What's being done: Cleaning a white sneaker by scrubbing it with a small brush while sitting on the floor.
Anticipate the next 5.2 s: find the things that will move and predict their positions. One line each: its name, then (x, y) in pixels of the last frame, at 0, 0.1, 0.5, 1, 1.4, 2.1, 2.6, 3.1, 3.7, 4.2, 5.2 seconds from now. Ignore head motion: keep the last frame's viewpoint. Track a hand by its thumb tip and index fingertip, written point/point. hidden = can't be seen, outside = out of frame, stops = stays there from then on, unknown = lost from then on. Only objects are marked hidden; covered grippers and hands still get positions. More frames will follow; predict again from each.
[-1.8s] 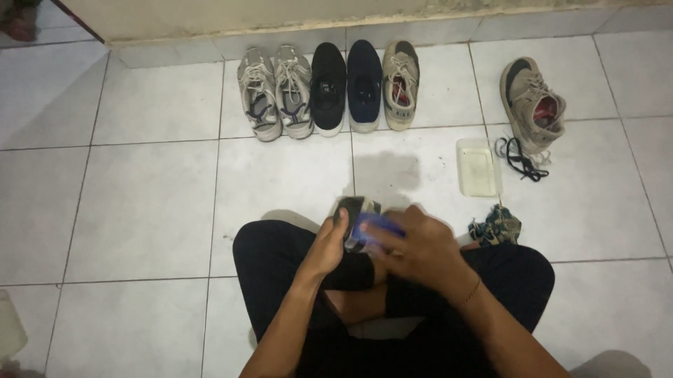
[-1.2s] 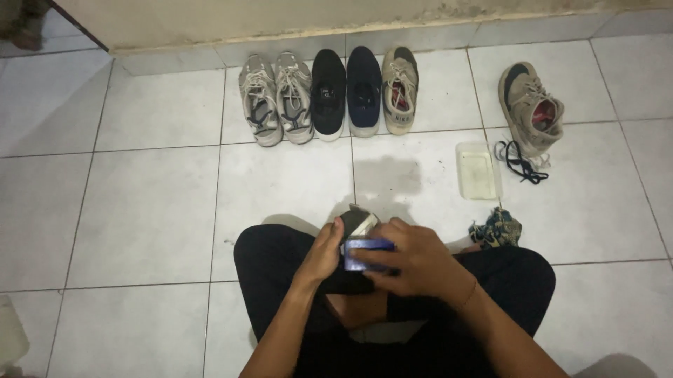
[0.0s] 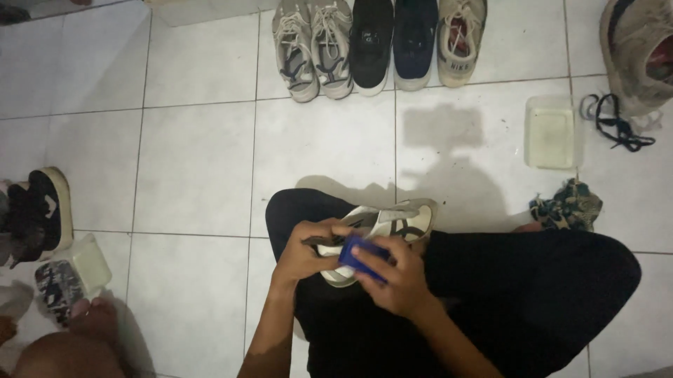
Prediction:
white sneaker with dark green stripes: (381, 233) (370, 239) (363, 240) (365, 221) (363, 208) (358, 223) (359, 222) (359, 220) (374, 207) (429, 142) (440, 140)
small blue scrub brush: (365, 257) (385, 225) (380, 226) (371, 230) (357, 245) (375, 222) (373, 226) (388, 217) (444, 196) (479, 125) (484, 129)
left hand: (344, 263)/(328, 256) (351, 256)/(326, 253) (341, 251)/(318, 250) (336, 217)/(330, 239) (337, 215)/(336, 236) (319, 224)/(315, 238) (319, 223)/(317, 238) (320, 226)/(318, 238) (341, 217)/(337, 220) (405, 195)/(399, 184) (444, 153)/(435, 150)
right hand: (356, 275)/(355, 249) (375, 236)/(377, 213) (374, 240)/(372, 215) (362, 240)/(364, 214) (349, 260)/(345, 240) (368, 235)/(369, 206) (362, 244)/(368, 216) (381, 230)/(387, 201) (447, 189)/(458, 180) (473, 119)/(460, 118) (453, 144)/(466, 112)

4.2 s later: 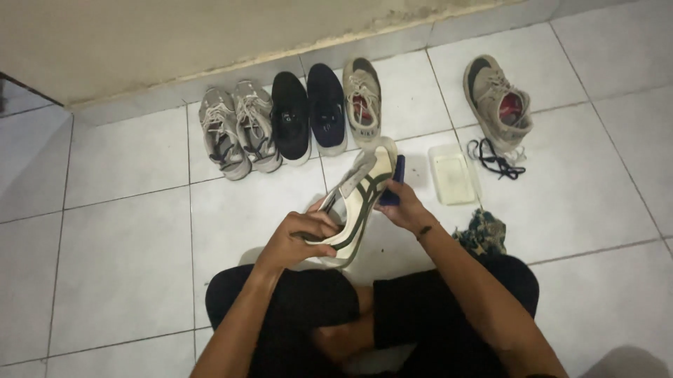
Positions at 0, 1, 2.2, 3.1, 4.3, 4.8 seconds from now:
white sneaker with dark green stripes: (355, 202) (366, 198) (340, 207) (335, 205) (339, 207) (335, 212)
small blue scrub brush: (394, 181) (401, 182) (363, 194) (356, 206) (360, 195) (357, 195)
left hand: (340, 253)/(334, 243) (368, 210)/(361, 208) (329, 210)/(340, 229) (330, 206)/(335, 227) (331, 215)/(336, 222) (330, 208)/(329, 228)
right hand: (389, 177)/(380, 177) (379, 199)/(384, 171) (358, 209)/(355, 185) (356, 223)/(347, 202) (362, 212)/(354, 184) (361, 212)/(348, 184)

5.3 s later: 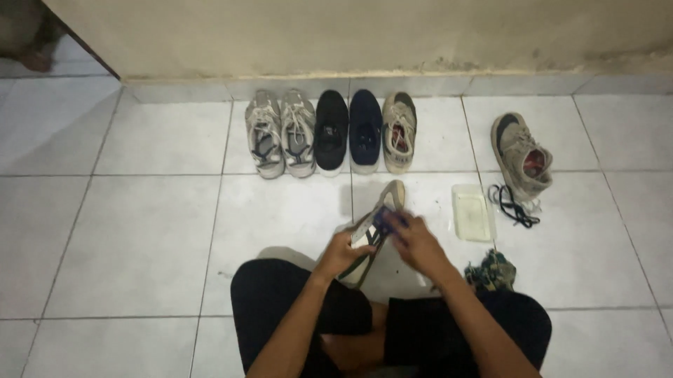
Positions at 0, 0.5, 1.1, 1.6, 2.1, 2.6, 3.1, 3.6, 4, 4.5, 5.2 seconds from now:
white sneaker with dark green stripes: (370, 235) (376, 244) (377, 251) (379, 252) (381, 246) (384, 248) (385, 250) (379, 243) (378, 245) (380, 239) (381, 229)
small blue scrub brush: (390, 222) (392, 229) (384, 236) (383, 240) (403, 213) (406, 216) (396, 233) (378, 264) (388, 256) (474, 221) (491, 217)
left hand: (377, 251)/(370, 250) (369, 237)/(361, 257) (377, 253)/(373, 256) (379, 263)/(379, 247) (380, 258)/(382, 247) (380, 263)/(382, 250) (380, 257)/(384, 246) (368, 241)/(376, 246) (367, 239)/(370, 245) (372, 239)/(375, 241) (374, 235)/(374, 249)
right hand: (394, 239)/(383, 213) (395, 246)/(381, 220) (387, 249)/(374, 221) (385, 254)/(372, 227) (399, 230)/(394, 207) (405, 231)/(399, 211) (402, 242)/(384, 225) (377, 280)/(371, 257) (383, 271)/(385, 248) (471, 234)/(475, 208) (490, 227)/(493, 211)

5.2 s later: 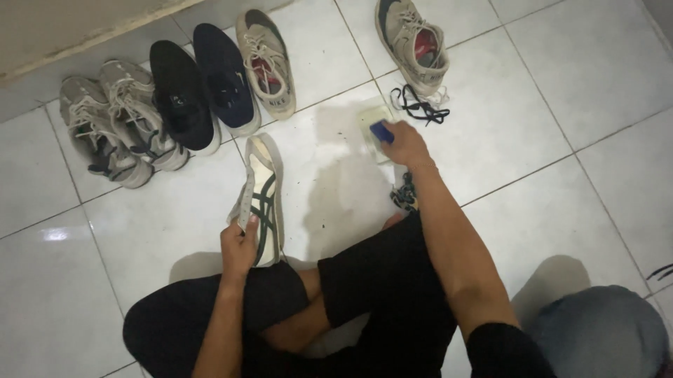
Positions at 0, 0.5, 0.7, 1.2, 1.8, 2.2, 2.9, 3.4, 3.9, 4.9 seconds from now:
white sneaker with dark green stripes: (260, 203) (272, 219) (272, 219) (268, 222) (262, 227) (261, 229) (257, 224) (248, 212) (252, 207) (278, 209)
small blue scrub brush: (383, 132) (279, 208) (276, 238) (275, 239) (271, 252) (276, 237) (278, 220) (272, 209) (272, 209) (312, 182)
left hand: (254, 214)/(261, 227) (259, 229)/(268, 225) (250, 226)/(266, 227) (252, 226)/(262, 233) (250, 230)/(258, 238) (251, 231)/(264, 229) (248, 233)/(261, 233) (236, 217)/(250, 228) (240, 219)/(253, 221) (284, 249)/(278, 242)
right hand: (383, 144)/(384, 123) (290, 224)/(272, 200) (287, 253)/(267, 234) (292, 258)/(270, 243) (291, 261)/(262, 254) (291, 250)/(270, 234) (293, 231)/(271, 214) (286, 220)/(260, 204) (286, 220)/(261, 205) (302, 202)/(285, 163)

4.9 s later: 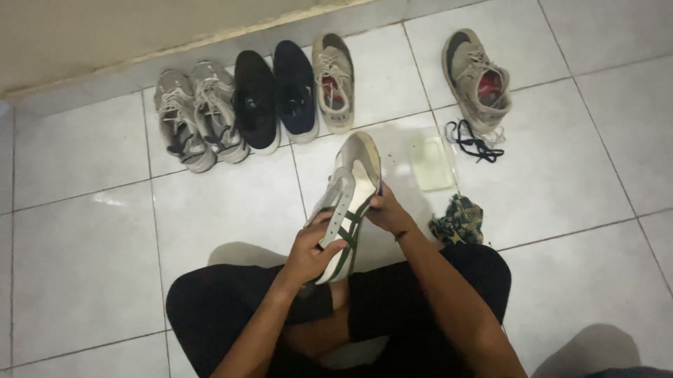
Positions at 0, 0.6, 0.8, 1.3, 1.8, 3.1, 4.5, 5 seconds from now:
white sneaker with dark green stripes: (347, 207) (342, 228) (317, 203) (312, 213) (316, 216) (328, 213) (327, 218) (343, 229)
small blue scrub brush: (380, 189) (357, 186) (365, 175) (327, 196) (329, 201) (344, 194) hidden hidden
left hand: (350, 243)/(345, 235) (335, 200)/(313, 181) (305, 191)/(272, 187) (304, 226)/(289, 207) (313, 228)/(300, 207) (330, 227)/(315, 201) (239, 162)/(254, 160) (303, 217)/(314, 195)
right hand: (369, 205)/(357, 168) (357, 199)/(348, 188) (363, 174)/(361, 162) (327, 207)/(331, 173) (329, 213)/(324, 183) (343, 202)/(336, 179) (348, 193)/(334, 198) (359, 217)/(348, 211)

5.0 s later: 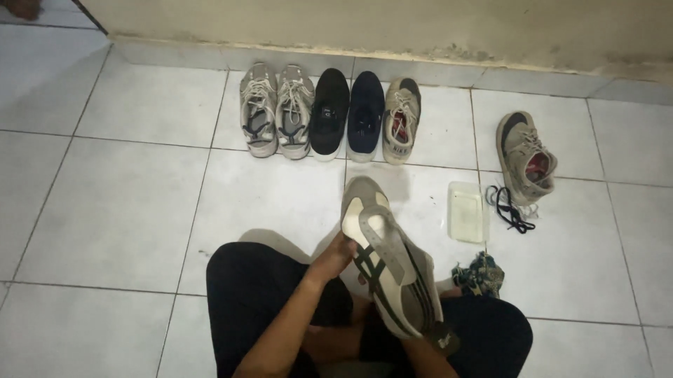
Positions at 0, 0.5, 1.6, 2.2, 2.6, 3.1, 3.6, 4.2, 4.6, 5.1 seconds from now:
white sneaker with dark green stripes: (389, 260) (365, 247) (368, 255) (370, 264) (369, 263) (366, 261) (369, 264) (373, 264) (328, 238) (337, 230)
small blue scrub brush: hidden (408, 261) (370, 217) (370, 219) (389, 199) (386, 201) (393, 199) (413, 195) (504, 201) (488, 204)
left hand: (361, 238)/(368, 222) (331, 220)/(339, 218) (357, 246)/(363, 233) (346, 242)/(361, 225) (345, 245)/(359, 230) (364, 258)/(358, 235) (371, 269)/(367, 237) (372, 267)/(366, 242) (308, 228)/(325, 229) (306, 223)/(326, 226)
right hand: (407, 253)/(394, 245) (400, 274)/(395, 254) (359, 236)/(367, 205) (361, 236)/(358, 213) (382, 214)/(381, 189) (380, 213)/(380, 186) (389, 209)/(383, 183) (408, 203)/(407, 179) (499, 205)/(509, 195) (485, 215)/(495, 197)

